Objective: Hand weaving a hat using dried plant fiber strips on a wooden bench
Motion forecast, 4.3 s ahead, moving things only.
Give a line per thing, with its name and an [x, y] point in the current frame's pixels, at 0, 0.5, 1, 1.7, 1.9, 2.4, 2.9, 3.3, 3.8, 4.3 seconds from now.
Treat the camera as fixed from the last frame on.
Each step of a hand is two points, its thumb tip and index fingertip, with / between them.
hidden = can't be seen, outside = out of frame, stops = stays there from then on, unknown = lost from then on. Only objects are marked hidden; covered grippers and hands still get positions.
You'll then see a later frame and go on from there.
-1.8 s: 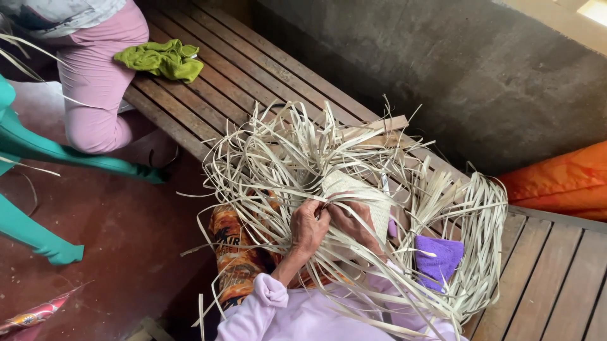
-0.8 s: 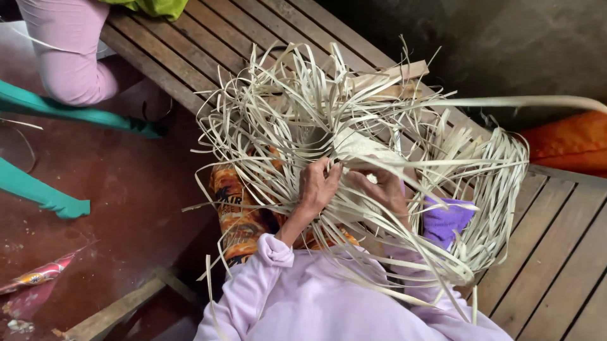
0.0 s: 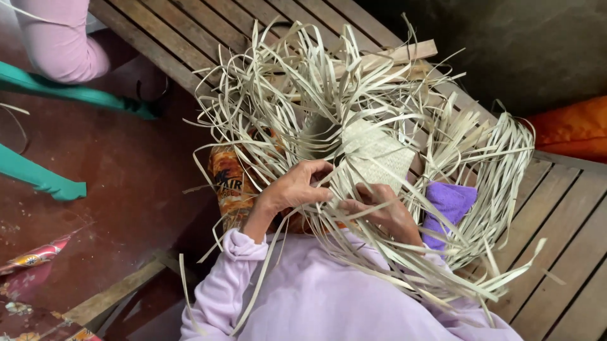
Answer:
partly woven straw hat with loose fiber strips: [353, 152] [349, 145] [355, 139] [349, 140] [347, 141] [345, 130] [342, 126] [333, 129] [336, 125] [340, 123]
left hand: [341, 195]/[346, 173] [297, 197]/[314, 173] [253, 162]/[258, 135] [351, 155]/[342, 157] [360, 158]/[355, 161] [315, 157]/[317, 160] [311, 160]/[312, 165] [310, 163]/[308, 165] [309, 162]/[310, 163] [316, 160]/[314, 161]
right hand: [339, 206]/[361, 211] [360, 181]/[359, 184] [384, 176]/[383, 177] [354, 192]/[354, 191] [362, 194]/[362, 192] [305, 186]/[317, 179] [330, 171]/[326, 166] [343, 139]/[333, 122] [316, 151]/[326, 152] [307, 152]/[311, 149]

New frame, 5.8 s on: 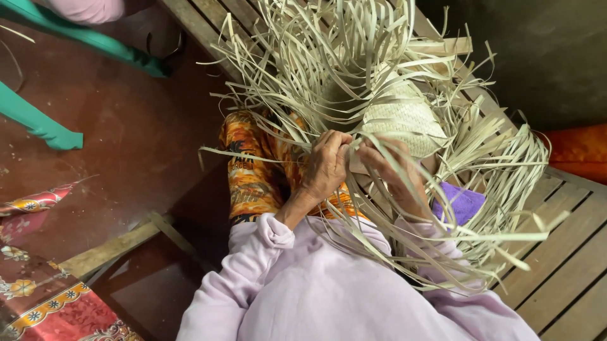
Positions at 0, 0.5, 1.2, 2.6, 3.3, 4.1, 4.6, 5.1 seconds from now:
left hand: [344, 144]/[351, 143] [358, 151]/[353, 150] [351, 140]/[354, 146] [358, 153]/[354, 154] [351, 146]/[353, 151] [358, 146]/[354, 149] [357, 146]/[354, 140] [358, 147]/[365, 140]
right hand: [353, 154]/[353, 164] [360, 137]/[370, 151] [366, 158]/[364, 152] [372, 128]/[371, 134] [365, 154]/[366, 151] [366, 175]/[360, 182] [389, 152]/[381, 149] [365, 151]/[361, 142]

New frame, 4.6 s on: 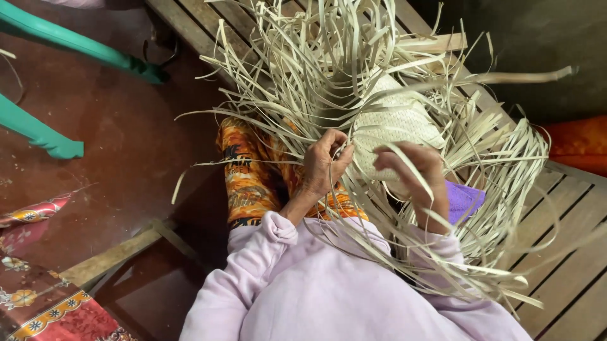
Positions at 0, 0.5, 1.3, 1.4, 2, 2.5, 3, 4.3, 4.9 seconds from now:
partly woven straw hat with loose fiber strips: [375, 117] [374, 113] [373, 134] [373, 135] [378, 147] [385, 115] [368, 109] [396, 123] [394, 134]
left hand: [351, 147]/[347, 142] [352, 148]/[358, 141] [346, 188]/[351, 182] [347, 188]/[352, 184] [355, 210]/[359, 212] [373, 150]/[362, 155] [388, 85]/[376, 94] [391, 150]/[380, 156] [374, 168]/[369, 175]
right hand: [381, 153]/[373, 150] [358, 152]/[354, 143] [351, 193]/[355, 186] [351, 192]/[355, 191] [363, 215]/[365, 214] [392, 146]/[390, 143] [408, 77]/[408, 72] [379, 177]/[377, 171] [364, 201]/[361, 193]

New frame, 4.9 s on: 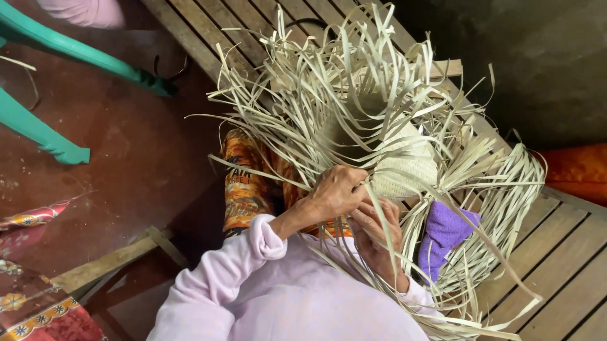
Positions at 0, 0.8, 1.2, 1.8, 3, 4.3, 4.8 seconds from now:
left hand: [362, 186]/[357, 192] [355, 185]/[349, 195] [356, 183]/[352, 191] [360, 180]/[357, 184] [344, 175]/[344, 179] [353, 180]/[352, 180] [355, 181]/[357, 182]
right hand: [349, 218]/[346, 210] [342, 223]/[335, 216] [336, 222]/[332, 216] [335, 217]/[333, 209] [346, 223]/[338, 213] [357, 196]/[357, 197] [365, 189]/[361, 202]

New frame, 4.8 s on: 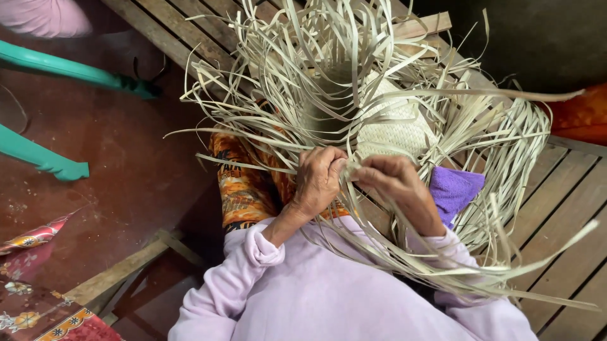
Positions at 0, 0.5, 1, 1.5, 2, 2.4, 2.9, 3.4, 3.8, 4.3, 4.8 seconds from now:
partly woven straw hat with loose fiber strips: [370, 118] [367, 114] [359, 117] [363, 114] [362, 113] [362, 112] [362, 116] [358, 115] stops
left hand: [343, 159]/[345, 160] [349, 155]/[344, 159] [340, 156]/[334, 165] [341, 152]/[340, 152] [345, 148]/[344, 152] [342, 143]/[339, 148] [345, 145]/[348, 150] [343, 158]/[337, 161] [339, 149]/[332, 139] [342, 144]/[341, 139] [335, 143]/[336, 133]
right hand: [350, 166]/[348, 181] [341, 140]/[344, 150] [352, 120]/[338, 135] [338, 140]/[347, 133] [345, 133]/[347, 132] [349, 177]/[350, 162] [360, 147]/[356, 158] [361, 119]/[357, 126] [341, 152]/[342, 145] [342, 145]/[337, 135] [331, 143]/[336, 147]

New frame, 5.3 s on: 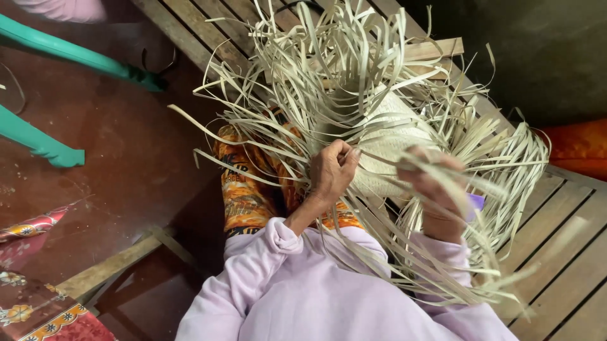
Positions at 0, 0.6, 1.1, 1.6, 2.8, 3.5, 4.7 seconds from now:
left hand: [357, 151]/[352, 159] [367, 159]/[361, 164] [344, 174]/[345, 177] [341, 177]/[348, 176] [349, 176]/[354, 176] [359, 169]/[356, 173] [350, 157]/[351, 164]
right hand: [402, 167]/[401, 169] [325, 212]/[320, 203] [360, 202]/[353, 192] [351, 176]/[349, 174] [364, 192]/[362, 201] [363, 162]/[361, 172] [362, 183]/[363, 180]

